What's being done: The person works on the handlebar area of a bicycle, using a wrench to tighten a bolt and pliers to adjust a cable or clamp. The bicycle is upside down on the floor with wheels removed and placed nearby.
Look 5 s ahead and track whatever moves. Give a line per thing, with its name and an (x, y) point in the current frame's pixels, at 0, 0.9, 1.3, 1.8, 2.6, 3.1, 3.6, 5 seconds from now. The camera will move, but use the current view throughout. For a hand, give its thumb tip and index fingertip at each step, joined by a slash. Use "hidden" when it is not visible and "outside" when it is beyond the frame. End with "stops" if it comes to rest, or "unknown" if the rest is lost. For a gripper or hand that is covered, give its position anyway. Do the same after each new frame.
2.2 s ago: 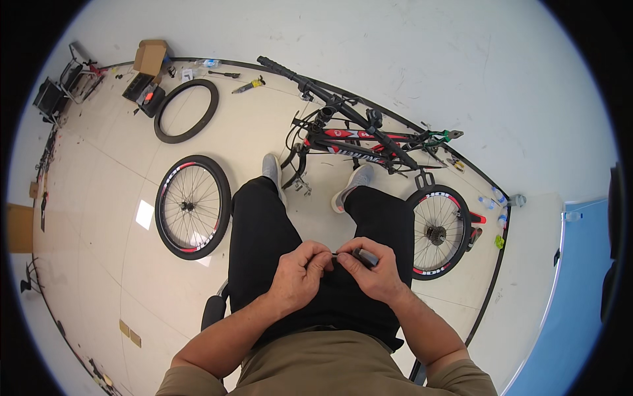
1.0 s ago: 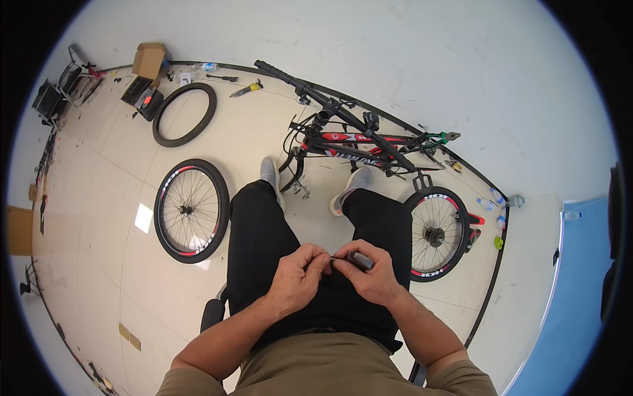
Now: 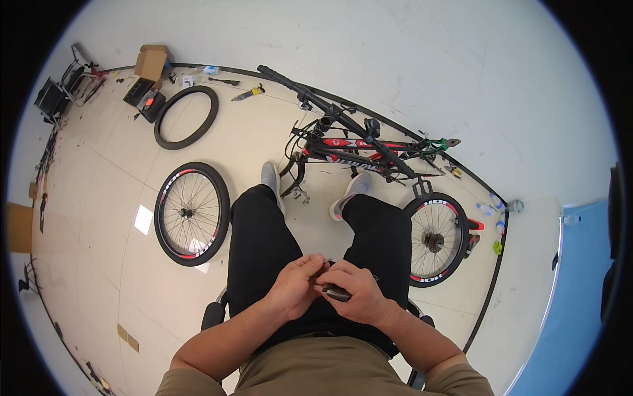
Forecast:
adjustable wrench: (339, 291) (332, 290) (349, 270) (356, 266) (355, 267) (352, 268) (349, 266) (335, 106)
small metal bolt: (327, 261) (326, 263) (332, 263) (333, 262) (331, 262) (327, 262) (324, 260) (312, 243)
left hand: (317, 253)/(325, 263) (316, 255)/(325, 263) (323, 258)/(327, 264) (329, 264)/(332, 266) (326, 262)/(328, 268) (319, 258)/(322, 264) (318, 258)/(321, 264) (303, 240)/(305, 250)
right hand: (322, 290)/(322, 280) (324, 289)/(322, 277) (337, 268)/(338, 261) (339, 268)/(341, 262) (334, 268)/(338, 265) (333, 269)/(333, 260) (332, 267)/(334, 261) (341, 98)/(340, 93)

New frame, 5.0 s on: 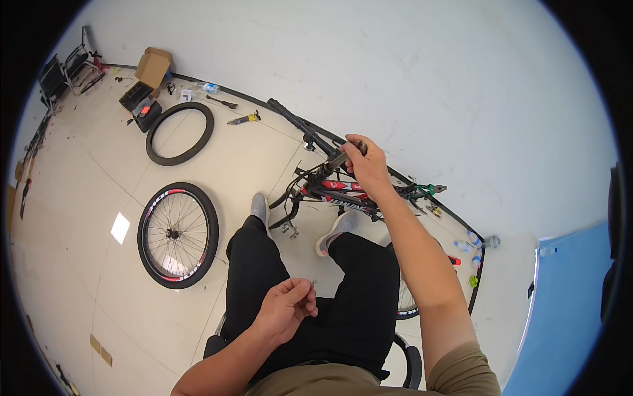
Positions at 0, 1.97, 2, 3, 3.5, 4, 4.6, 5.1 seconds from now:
small metal bolt: (314, 283) (323, 298) (324, 297) (331, 296) (326, 295) (327, 298) stops
left hand: (306, 280)/(307, 290) (314, 299)/(314, 297) (314, 299)/(314, 297) (324, 300)/(324, 296) stops
right hand: (348, 145)/(347, 139) (335, 297)/(332, 300) (335, 297)/(332, 300) (341, 297)/(335, 296) (346, 291)/(341, 289) (337, 300)/(333, 298) (337, 302)/(333, 298) (336, 304)/(336, 306)

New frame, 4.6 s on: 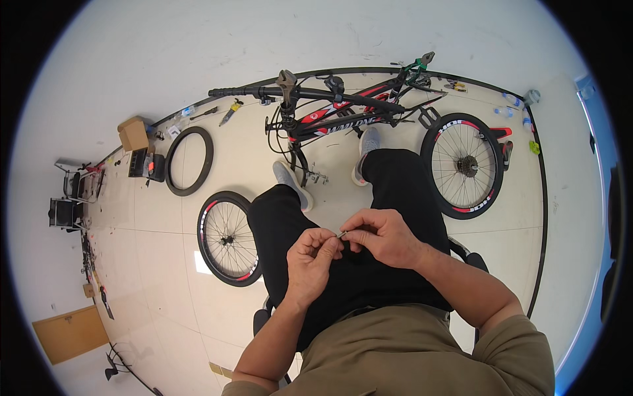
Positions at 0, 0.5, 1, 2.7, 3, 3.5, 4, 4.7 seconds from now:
right hand: (349, 235)/(345, 232) (350, 237)/(356, 239) (369, 231)/(352, 228) (363, 233)/(349, 234) (365, 231)/(349, 232) (365, 231)/(351, 231) (364, 232)/(349, 232) (352, 242)/(345, 235)

